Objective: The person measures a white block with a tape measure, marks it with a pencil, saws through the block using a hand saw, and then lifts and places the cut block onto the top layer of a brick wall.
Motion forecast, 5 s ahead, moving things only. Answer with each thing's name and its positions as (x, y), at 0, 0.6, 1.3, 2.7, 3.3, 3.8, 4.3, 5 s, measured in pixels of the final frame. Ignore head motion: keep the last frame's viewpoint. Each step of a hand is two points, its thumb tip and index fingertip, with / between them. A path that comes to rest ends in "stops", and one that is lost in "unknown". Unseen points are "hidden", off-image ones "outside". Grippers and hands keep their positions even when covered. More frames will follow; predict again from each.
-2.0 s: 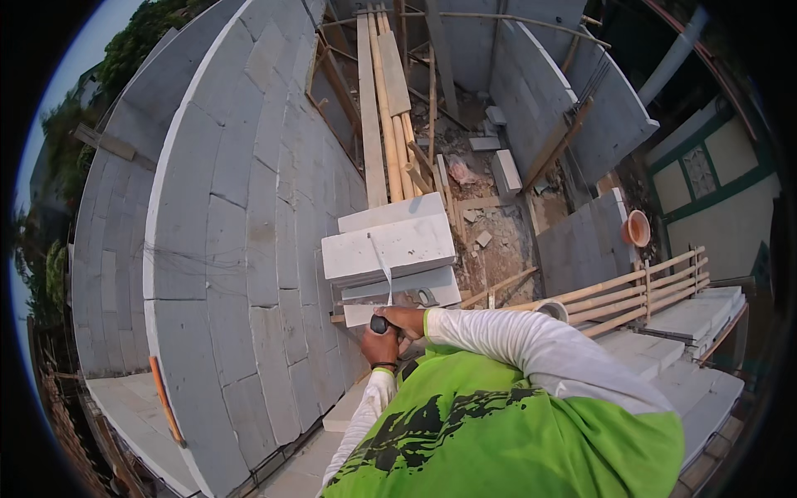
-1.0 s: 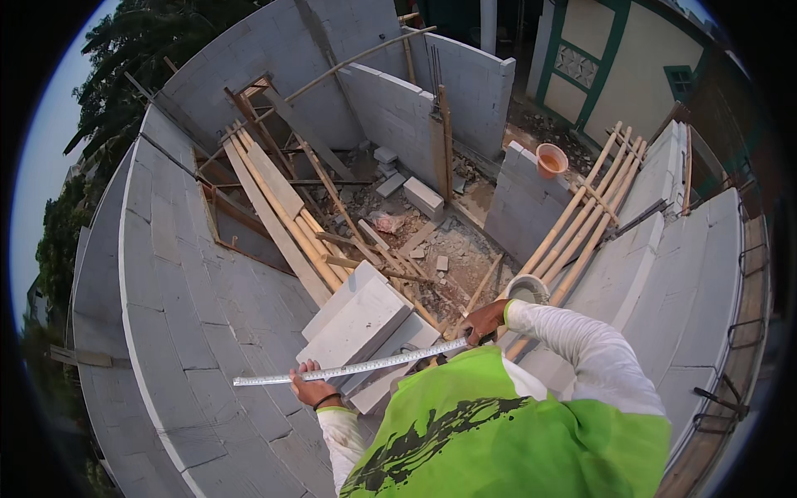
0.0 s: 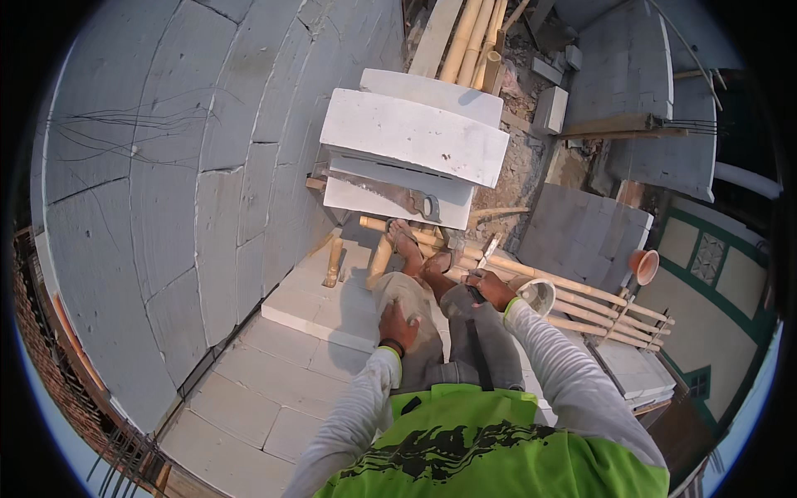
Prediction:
pink and black tape measure: (476, 283) (385, 187) (385, 178) stops
hand saw with dark handle: (396, 195) (396, 195) (393, 205) (494, 174) (526, 193) (546, 201) (518, 189) (507, 196)
white block with brown spots: (415, 137) (415, 137) (415, 137) (419, 138) (446, 158) (435, 153) stops
left hand: (418, 318)/(402, 299) (412, 317)/(398, 306) (414, 318)/(402, 307) (296, 106)/(282, 109) (342, 119)/(334, 129) (416, 130)/(394, 119) unknown
right hand: (464, 278)/(463, 281) (384, 196)/(393, 182) (432, 220)/(438, 215) (491, 166)/(497, 163) (508, 191)/(515, 184) (545, 229)/(552, 227) (521, 217)/(532, 211) (513, 222)/(524, 215)

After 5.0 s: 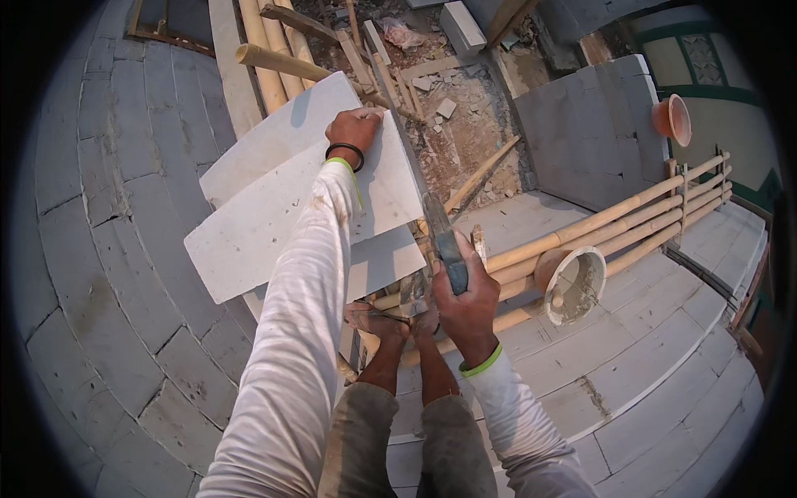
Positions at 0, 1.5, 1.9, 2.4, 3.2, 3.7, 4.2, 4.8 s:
hand saw with dark handle: (426, 199) (417, 228) (415, 198) (417, 208) (404, 180) (413, 198) (418, 215) (407, 196)
left hand: (376, 112)/(380, 113) (362, 118)/(359, 119) (279, 202)/(248, 216) (285, 200)/(252, 213) (273, 199)/(241, 213) stops
right hand: (437, 267)/(455, 233) (427, 310)/(446, 268) (429, 272)/(446, 234) (436, 280)/(452, 248) (411, 263)/(435, 220) (426, 283)/(443, 244) (427, 296)/(445, 258) (427, 287)/(442, 252)

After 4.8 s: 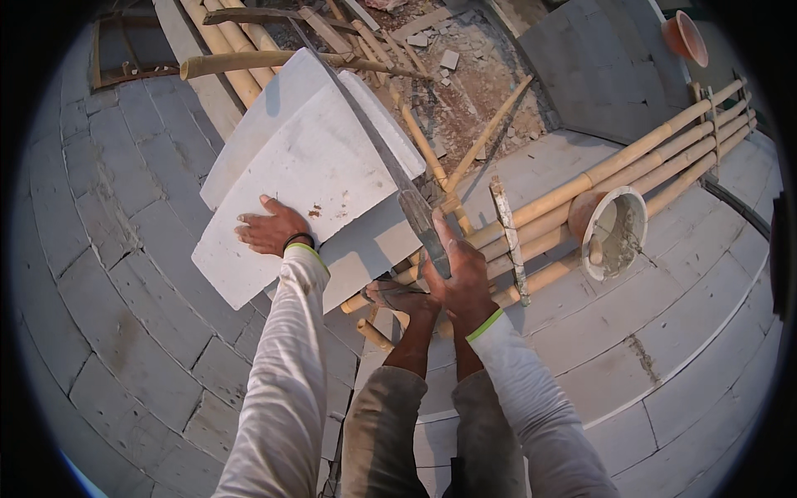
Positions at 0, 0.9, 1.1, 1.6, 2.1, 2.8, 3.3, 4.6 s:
hand saw with dark handle: (390, 162) (395, 168) (414, 207) (411, 206) (398, 189) (401, 194) (406, 208) (406, 149)
right hand: (433, 262)/(443, 219) (439, 269)/(450, 227) (458, 301)/(466, 264) (462, 305)/(469, 269) (440, 280)/(451, 239) (451, 295)/(461, 254) (456, 300)/(464, 262) (462, 272)/(482, 222)

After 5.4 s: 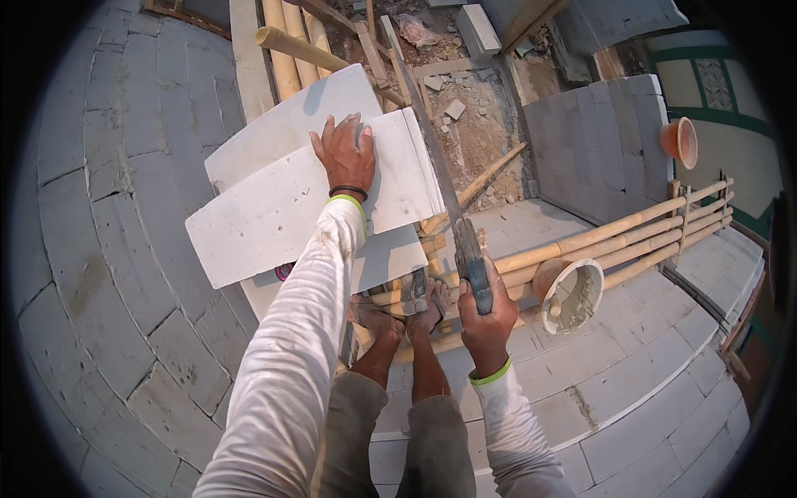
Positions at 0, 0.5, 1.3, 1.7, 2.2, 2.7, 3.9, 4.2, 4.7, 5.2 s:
hand saw with dark handle: (447, 189) (427, 216) (434, 221) (432, 219) (423, 184) (431, 229) (431, 196) (424, 139) (423, 142) (406, 97)
left hand: (363, 133)/(352, 119) (384, 112)/(377, 112) (384, 112)/(373, 111) (382, 114)/(376, 112) (383, 112)/(374, 112) (379, 112)/(370, 115) (283, 196)/(252, 204) stops
right hand: (464, 286)/(484, 253) (437, 293)/(458, 256) (443, 301)/(462, 266) (442, 293)/(462, 255) (438, 272)/(456, 234) (444, 296)/(459, 260) (459, 283)/(472, 253) (455, 210)/(464, 184) (450, 213)/(461, 184) (437, 158)/(443, 135)

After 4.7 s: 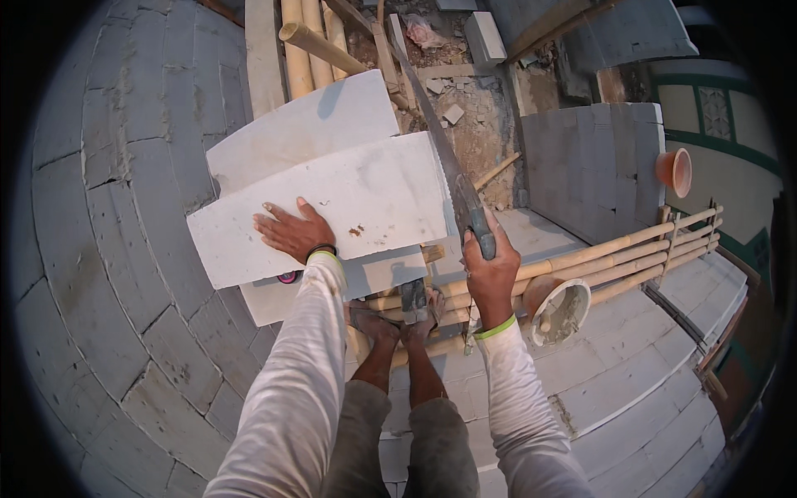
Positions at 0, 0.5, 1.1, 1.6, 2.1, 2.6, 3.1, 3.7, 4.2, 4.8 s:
hand saw with dark handle: (451, 168) (441, 122) (449, 209) (441, 155) (441, 144) (488, 204) (452, 219) (443, 239) (454, 252) (458, 219)
right hand: (470, 239)/(481, 212) (465, 187)/(471, 164) (470, 277)/(482, 246) (457, 217)/(465, 192) (457, 206)/(469, 184) (487, 316)/(520, 270) (450, 297)/(476, 258) (453, 302)/(475, 264) (470, 324)/(484, 290) (477, 306)/(488, 276)

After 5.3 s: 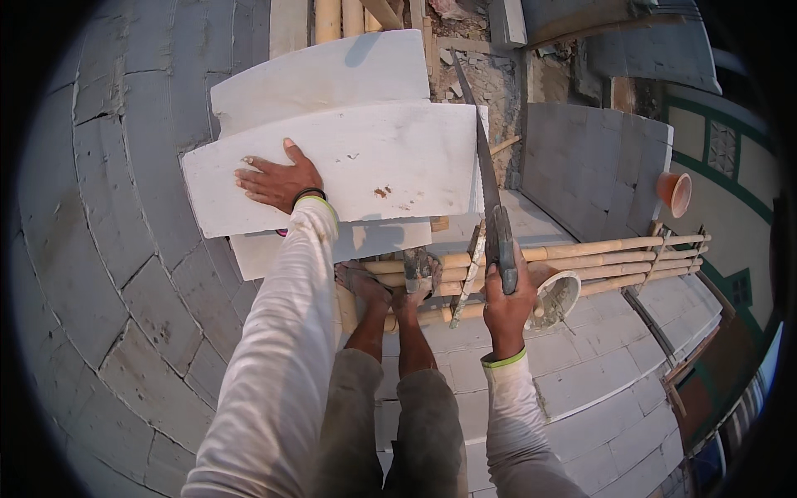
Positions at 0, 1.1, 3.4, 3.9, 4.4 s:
hand saw with dark handle: (488, 181) (487, 107) (487, 237) (491, 256) (486, 255)
right hand: (495, 271)/(510, 242) (503, 159)/(504, 159) (495, 329)/(507, 307) (501, 327)/(513, 307) (494, 325)/(507, 306)

